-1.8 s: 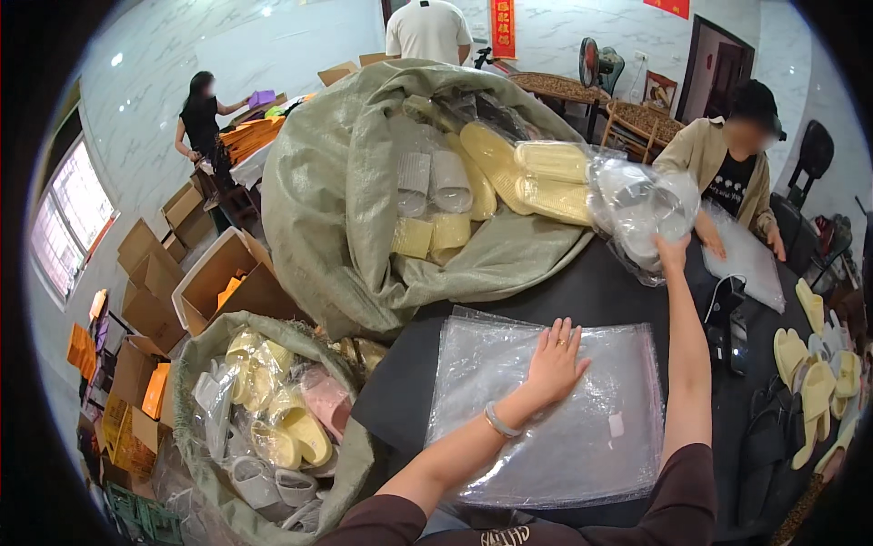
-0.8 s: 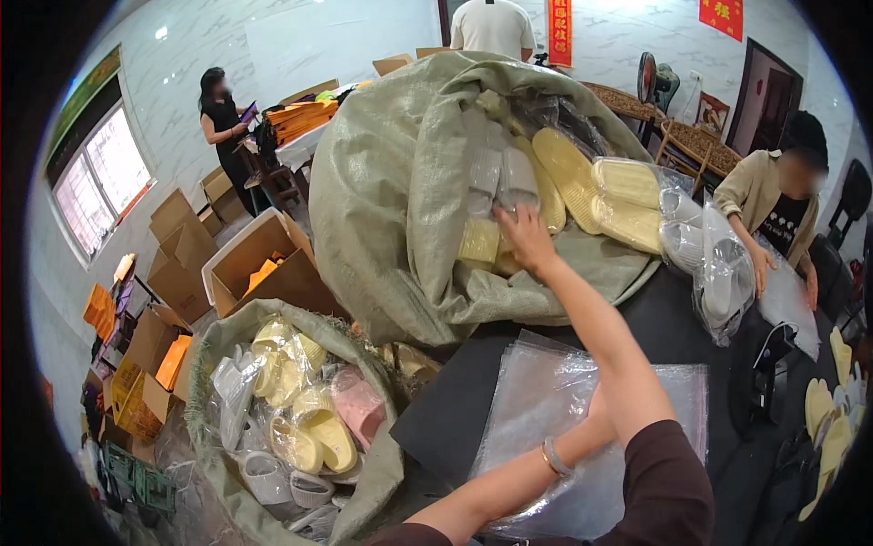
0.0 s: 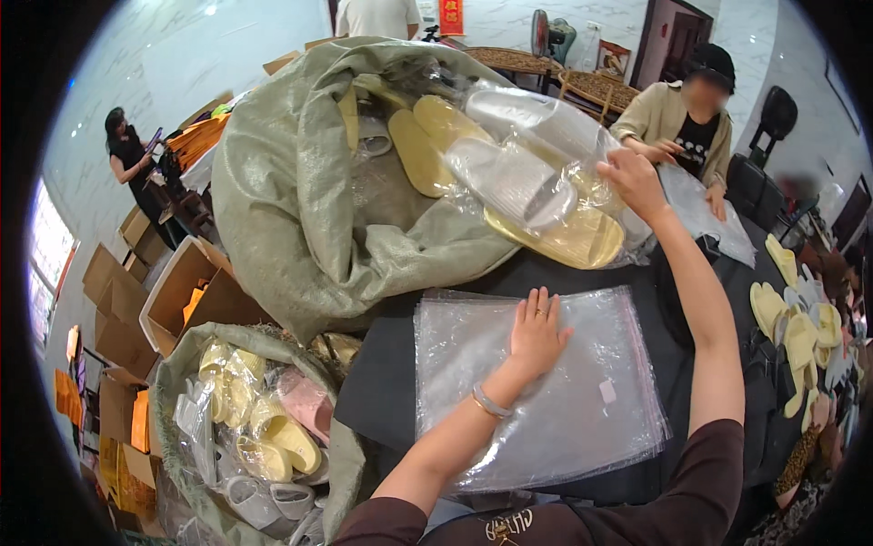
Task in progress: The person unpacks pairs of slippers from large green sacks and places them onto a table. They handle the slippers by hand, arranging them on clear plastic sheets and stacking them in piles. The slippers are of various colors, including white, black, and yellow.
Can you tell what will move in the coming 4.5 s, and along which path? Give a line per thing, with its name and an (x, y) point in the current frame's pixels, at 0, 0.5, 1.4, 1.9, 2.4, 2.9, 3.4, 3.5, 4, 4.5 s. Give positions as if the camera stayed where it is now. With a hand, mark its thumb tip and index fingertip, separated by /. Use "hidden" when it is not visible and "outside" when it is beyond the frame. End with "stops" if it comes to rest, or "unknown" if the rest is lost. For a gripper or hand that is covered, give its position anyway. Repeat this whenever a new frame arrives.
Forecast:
bagged white and yellow slippers: (535, 175) (554, 205) (588, 196) (593, 223) stops
bagged black and yellow slippers: (434, 139) (434, 139) (434, 139) (444, 141) (432, 144) (508, 92) (550, 154) (552, 150) stops
right hand: (612, 174)/(601, 164) (615, 180)/(613, 172) (574, 231)/(567, 220) (471, 152)/(512, 122) (446, 151)/(457, 113) (572, 80)/(541, 58) (609, 180)/(580, 146) (593, 205)/(571, 177) (673, 304)/(688, 281) (673, 293)/(684, 278)

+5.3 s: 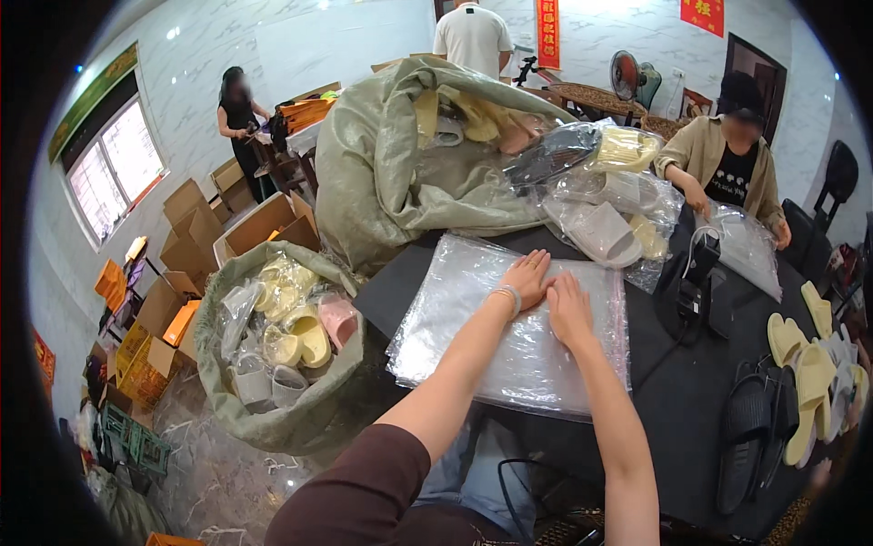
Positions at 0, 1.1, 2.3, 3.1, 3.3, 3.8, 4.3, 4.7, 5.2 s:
pair of white slippers: (267, 382) (267, 388) (276, 382) (410, 252) (489, 273) (508, 335) stops
clear plastic bag: (267, 382) (267, 388) (276, 383) (413, 239) (483, 264) (487, 326) (500, 327) (505, 334) (507, 336)
left hand: (551, 280)/(547, 254) (297, 360)/(279, 376) (261, 406)/(241, 389) (317, 217)/(346, 211) (408, 277)/(410, 266) (442, 409)/(436, 377) (401, 322)/(401, 317) (398, 326)/(398, 325) (396, 336)/(399, 345)
right hand: (554, 290)/(564, 272) (568, 301)/(575, 283) (563, 303)/(572, 284) (486, 356)/(498, 317) (612, 316)/(613, 303) (631, 343)/(641, 325) (593, 347)/(609, 318) (629, 364)/(631, 379) (608, 351)/(609, 370)

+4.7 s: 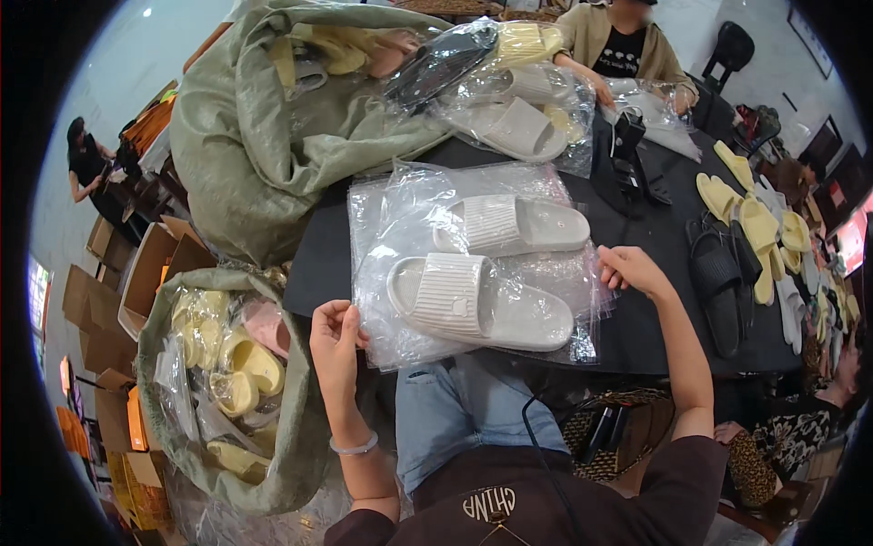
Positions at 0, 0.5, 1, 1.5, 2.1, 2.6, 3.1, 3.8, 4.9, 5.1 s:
pair of white slippers: (494, 266) (494, 268) (495, 259) (490, 263) (579, 213) (639, 180) (469, 246) (481, 244) stops
clear plastic bag: (477, 266) (480, 268) (471, 263) (466, 260) stops
left hand: (351, 308)/(349, 306) (353, 320)/(359, 328) (377, 344)/(378, 353) (383, 343)/(382, 351) (364, 346)/(368, 356) (376, 342)/(374, 347) (375, 349)/(375, 357) (364, 183)/(347, 194) (343, 229)/(336, 245) (341, 231)/(340, 252)
right hand: (599, 251)/(602, 265) (575, 245)/(580, 263) (588, 236)/(570, 217) (521, 264)/(511, 216) (595, 213)/(584, 200) (679, 169)/(675, 157) (471, 217)/(485, 213) (468, 222)/(480, 222) stops

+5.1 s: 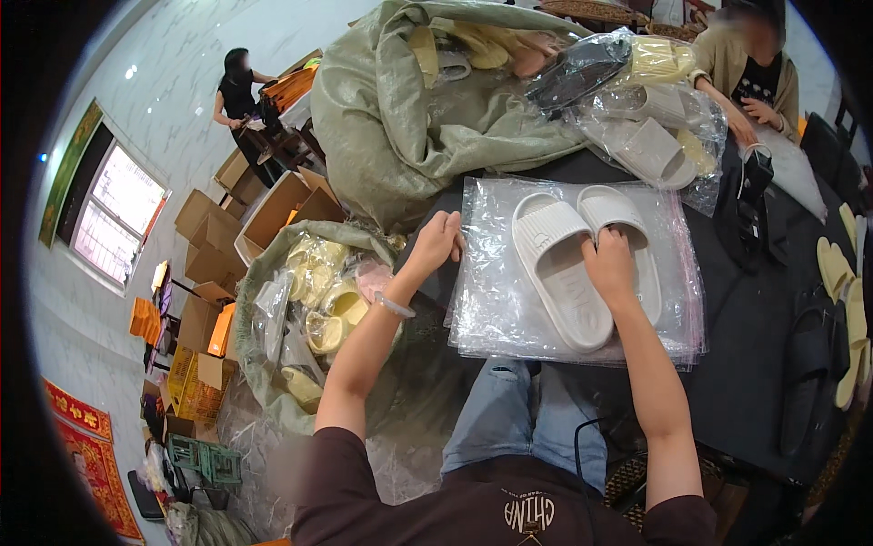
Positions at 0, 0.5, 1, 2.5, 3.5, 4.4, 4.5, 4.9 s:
pair of white slippers: (587, 262) (588, 263) (630, 224) (575, 265) (650, 233) (786, 387) (793, 365) (779, 372)
left hand: (462, 217)/(457, 236) (465, 259)/(460, 268) (479, 272)/(469, 243) (505, 289)/(496, 258) (511, 211)/(494, 190) (509, 211)/(493, 190) (510, 211)/(492, 190) (517, 211)/(499, 188)
right hand: (586, 238)/(598, 238) (590, 236)/(601, 236) (647, 209)/(654, 208) (576, 258)/(587, 245) (641, 218)/(647, 221) (794, 384)/(800, 380) (804, 372)/(811, 366) (809, 342)/(819, 321)

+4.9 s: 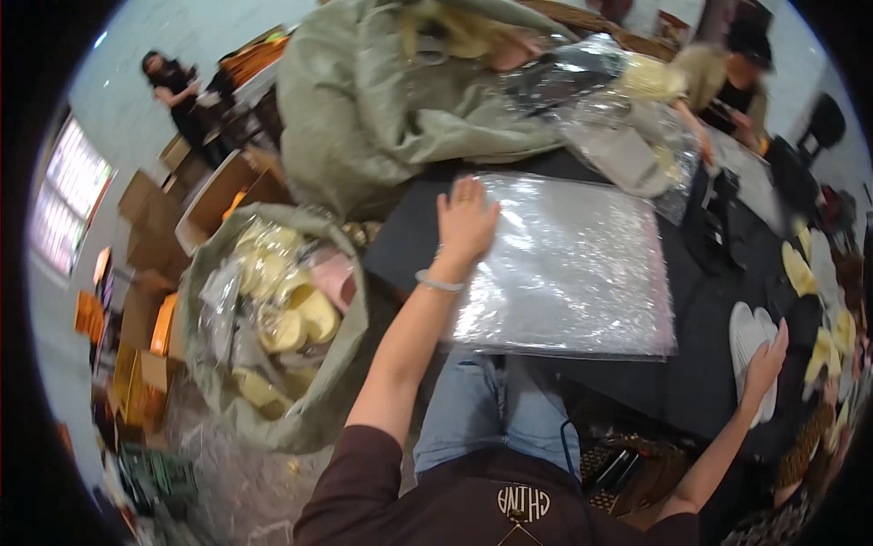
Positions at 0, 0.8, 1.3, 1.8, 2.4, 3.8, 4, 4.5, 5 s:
pair of white slippers: (218, 303) (218, 303) (218, 303) (247, 313) (291, 313) (291, 205) (443, 203) (559, 264) (529, 256)
clear plastic bag: (218, 303) (218, 303) (218, 303) (246, 315) (290, 311) (331, 184) (463, 192) (553, 259) (548, 257)
left hand: (494, 206)/(476, 180) (458, 195)/(450, 180) (223, 372)/(210, 378) (268, 262)/(271, 262) (228, 336)/(218, 344) (194, 246)/(232, 201) (342, 233)/(383, 193) (458, 359)/(477, 331) (460, 327)/(451, 300)
right hand: (768, 339)/(778, 321) (563, 222)/(549, 217) (562, 226)/(549, 222) (562, 227)/(549, 222) (558, 230)/(545, 225) (546, 227)/(513, 220) (614, 224)/(606, 195) (650, 274)/(652, 264) (599, 264)/(594, 225)

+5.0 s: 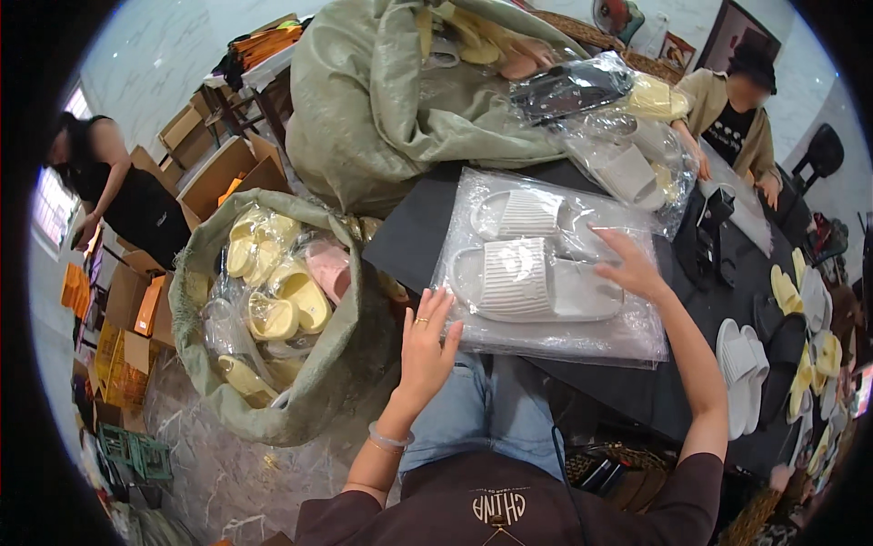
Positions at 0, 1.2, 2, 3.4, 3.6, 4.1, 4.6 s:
bagged white and yellow slippers: (628, 161) (628, 161) (628, 161) (628, 161) (628, 161) (628, 161) (635, 181)
pair of white slippers: (535, 257) (730, 256) (516, 246) (610, 275) (633, 289) (562, 286) (563, 288)
clear plastic bag: (546, 262) (567, 267) (570, 274) stops
left hand: (457, 325)/(449, 297) (450, 313)/(440, 295) (465, 289)/(467, 257) (496, 242)/(487, 212) (500, 242)/(491, 211) (489, 245)/(491, 210) (491, 246)/(490, 212)
right hand: (594, 272)/(592, 233) (754, 270)/(755, 253) (515, 221)/(529, 216) (609, 261)/(621, 256) (641, 272)/(653, 269) (567, 276)/(578, 271) (643, 210)/(652, 217)

